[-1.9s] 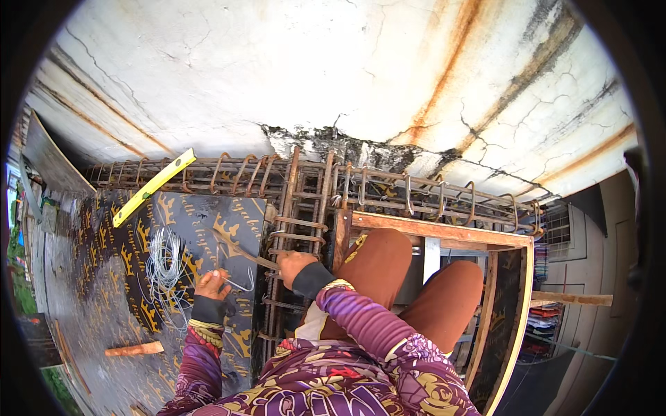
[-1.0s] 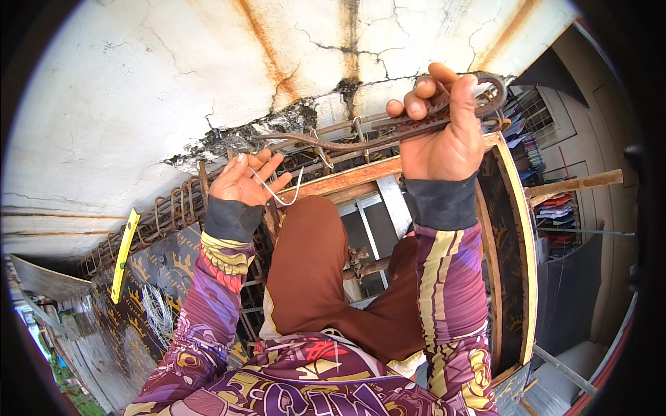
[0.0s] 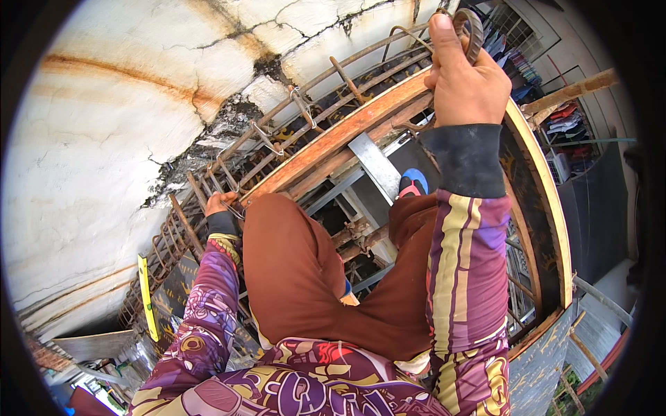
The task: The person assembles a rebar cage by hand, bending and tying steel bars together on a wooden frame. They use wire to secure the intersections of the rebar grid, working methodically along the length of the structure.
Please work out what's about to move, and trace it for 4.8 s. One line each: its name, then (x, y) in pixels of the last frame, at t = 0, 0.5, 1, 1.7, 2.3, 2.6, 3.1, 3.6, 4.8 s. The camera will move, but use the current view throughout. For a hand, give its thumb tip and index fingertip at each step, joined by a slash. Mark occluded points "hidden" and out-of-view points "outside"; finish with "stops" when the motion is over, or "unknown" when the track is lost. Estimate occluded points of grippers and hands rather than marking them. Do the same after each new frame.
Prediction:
bent rebar tying hook: (450, 83) (460, 67) (434, 94) (428, 80) (384, 10) outside outside outside outside
short piece of tie wire: (237, 213) (241, 211) (287, 120) (331, 78) (335, 78) (333, 77) (333, 77) hidden (339, 58)
left hand: (214, 190)/(223, 199) (219, 190)/(227, 197) (272, 115)/(279, 120) (329, 75)/(328, 78) (332, 78)/(333, 75) (332, 77)/(331, 74) (330, 77)/(331, 75) (345, 51)/(347, 57) (334, 74)/(343, 56)
right hand: (438, 20)/(433, 46) (447, 18)/(437, 33) (460, 24)/(447, 23) (499, 36)/(487, 56) outside outside outside outside outside

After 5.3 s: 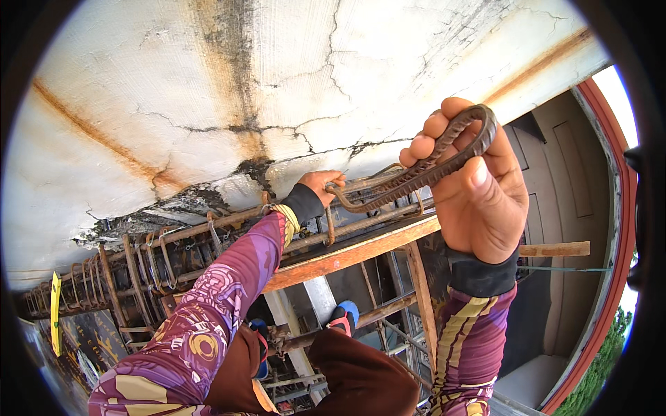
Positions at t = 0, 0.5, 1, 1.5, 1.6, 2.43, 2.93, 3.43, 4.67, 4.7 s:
bent rebar tying hook: (416, 177) (407, 101) (386, 135) (380, 127) (384, 134) (405, 144) (433, 161) (426, 151) (415, 210) (412, 213)
left hand: (327, 191)/(341, 174) (329, 189)/(338, 190) (336, 187)/(341, 190) (313, 182)/(314, 170) (337, 200)/(341, 200) (379, 225)/(384, 228) (378, 222)/(384, 227) (377, 228)/(383, 232) (384, 226)/(397, 229) (386, 227)/(400, 229)
right hand: (481, 165)/(448, 107) (456, 73)/(466, 81) (431, 125)/(449, 116) (431, 110)/(456, 121) (436, 122)/(464, 131) (489, 169)/(464, 125) (500, 188)/(494, 169) (495, 171)/(463, 130) (491, 212)/(498, 215) (488, 219)/(496, 223)

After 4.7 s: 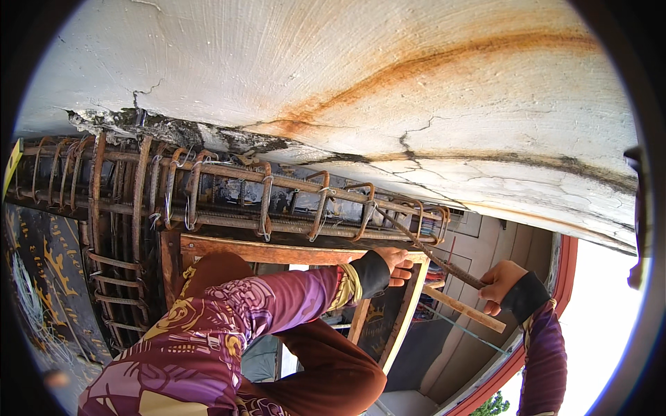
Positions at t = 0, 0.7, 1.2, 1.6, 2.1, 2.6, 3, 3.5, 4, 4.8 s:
bent rebar tying hook: (439, 260) (443, 255) (405, 278) (428, 265) (458, 204) (443, 236) (460, 213) (460, 206) (458, 200) (468, 215)
left hand: (404, 251)/(407, 255) (421, 246)/(429, 243) (381, 231)/(389, 239) (388, 222)/(395, 235) (383, 233)/(382, 234) (388, 240)/(389, 244) (386, 235)/(383, 241) (391, 245)/(389, 252) (387, 237)/(384, 242) (385, 236)/(383, 238)
right hand: (484, 293)/(483, 295) (488, 277)/(499, 278) (430, 330)/(438, 329) (459, 294)/(480, 286) (505, 232)/(513, 250) (473, 288)/(482, 287) (497, 263)/(500, 256) (510, 250)/(506, 229) (475, 243)/(505, 231) (540, 227)/(529, 233)

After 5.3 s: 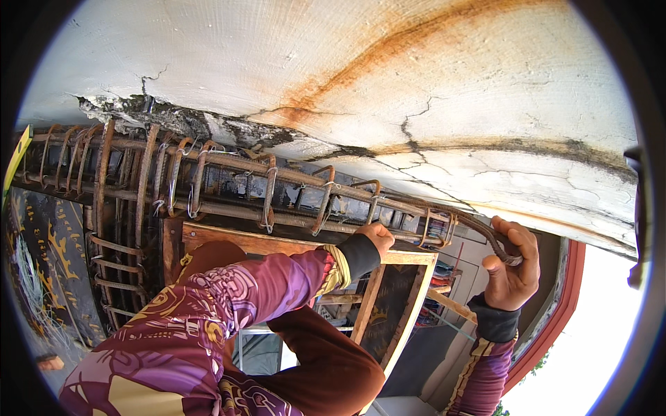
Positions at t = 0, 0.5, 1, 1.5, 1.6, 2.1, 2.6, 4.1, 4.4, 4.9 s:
bent rebar tying hook: (466, 217) (466, 214) (465, 228) (457, 240) (453, 240) (456, 234) (460, 234) (449, 245) (445, 248) (453, 243)
left hand: (393, 238)/(390, 241) (389, 236)/(385, 241) (392, 242)/(389, 246) (397, 244)/(394, 249) (399, 244)/(396, 250) (402, 243)/(397, 249) (405, 246)/(402, 252) (397, 251)/(393, 256) stops
right hand: (483, 264)/(513, 225) (542, 228)/(527, 227) (524, 226)/(528, 227) (505, 263)/(508, 266) (501, 266)/(504, 268) (512, 246)/(514, 251) (511, 245)/(514, 251) (500, 265)/(505, 269) (488, 267)/(494, 263) (522, 251)/(511, 238)

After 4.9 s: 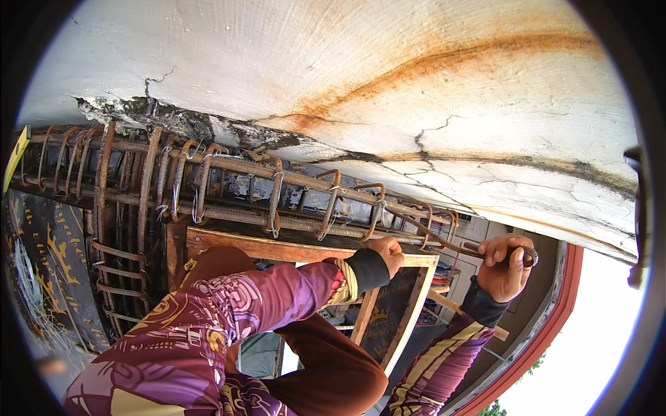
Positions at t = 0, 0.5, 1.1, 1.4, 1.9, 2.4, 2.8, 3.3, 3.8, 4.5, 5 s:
bent rebar tying hook: (458, 249) (456, 239) (439, 262) (447, 262) (449, 268) (440, 279) (440, 278) (429, 281) (414, 288) (449, 261) (455, 279)
left hand: (401, 254)/(397, 257) (391, 246)/(385, 246) (392, 250)/(386, 249) (386, 239)/(382, 242) (392, 246)/(389, 255) (403, 231)/(409, 240) (400, 227)/(406, 237) (402, 230)/(404, 241) (393, 234)/(387, 245) (398, 225)/(399, 235) (409, 226)/(405, 234)
right hand: (524, 258)/(513, 245) (540, 224)/(527, 211) (512, 265)/(499, 265) (521, 264)/(509, 261) (525, 269)/(514, 269) (512, 290)/(502, 286) (487, 290)/(494, 286) (467, 308)/(471, 306) (437, 315)/(445, 316) (485, 259)/(503, 265) (515, 294)/(521, 278)

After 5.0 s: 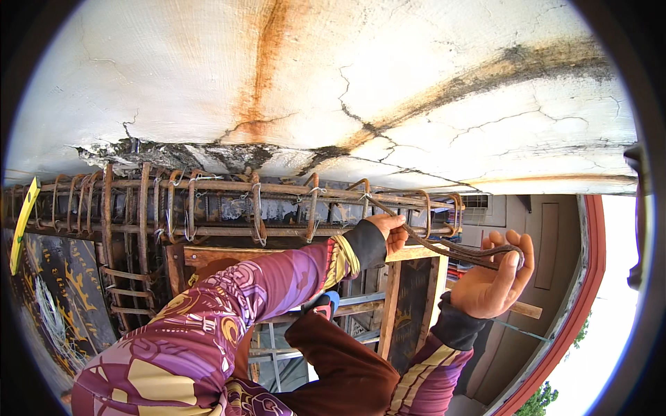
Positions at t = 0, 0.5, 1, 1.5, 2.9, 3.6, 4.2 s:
bent rebar tying hook: (447, 253) (361, 132) (353, 296) (450, 320) (446, 343) (417, 327) (396, 324)
left hand: (401, 215)/(400, 223) (354, 190)/(359, 203) (384, 227)/(383, 235) (356, 203)/(354, 193) (350, 192)/(340, 183) (391, 314)/(387, 302) (387, 314)/(386, 302)
right hand: (521, 255)/(525, 236) (343, 135)/(364, 141) (297, 319)/(307, 316) (450, 304)/(446, 307) (465, 331)/(457, 327) (490, 354)/(473, 335) (415, 381)/(423, 363)

